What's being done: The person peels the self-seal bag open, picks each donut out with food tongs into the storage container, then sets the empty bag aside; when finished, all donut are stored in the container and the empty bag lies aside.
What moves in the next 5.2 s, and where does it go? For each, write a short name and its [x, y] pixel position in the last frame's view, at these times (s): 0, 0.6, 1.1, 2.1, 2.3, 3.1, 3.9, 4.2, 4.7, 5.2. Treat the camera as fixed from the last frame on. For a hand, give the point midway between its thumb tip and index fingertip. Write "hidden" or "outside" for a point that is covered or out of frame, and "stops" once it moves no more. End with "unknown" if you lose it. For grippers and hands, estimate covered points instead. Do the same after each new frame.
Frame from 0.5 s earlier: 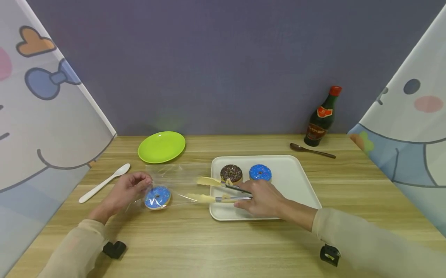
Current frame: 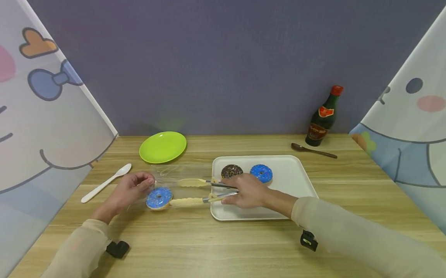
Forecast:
yellow-tipped metal food tongs: [206, 192] [198, 195] [197, 195] [213, 193] [223, 195] [273, 210] [332, 213] [332, 205] [326, 200] [325, 200]
light blue sprinkled donut: [160, 198] [160, 198] [158, 198] [174, 188] [183, 188] [228, 195] [288, 184] [290, 177] stops
right hand: [220, 194] [212, 197] [210, 196] [228, 199] [240, 202] [293, 222] [359, 236] [359, 226] [351, 216] [349, 216]

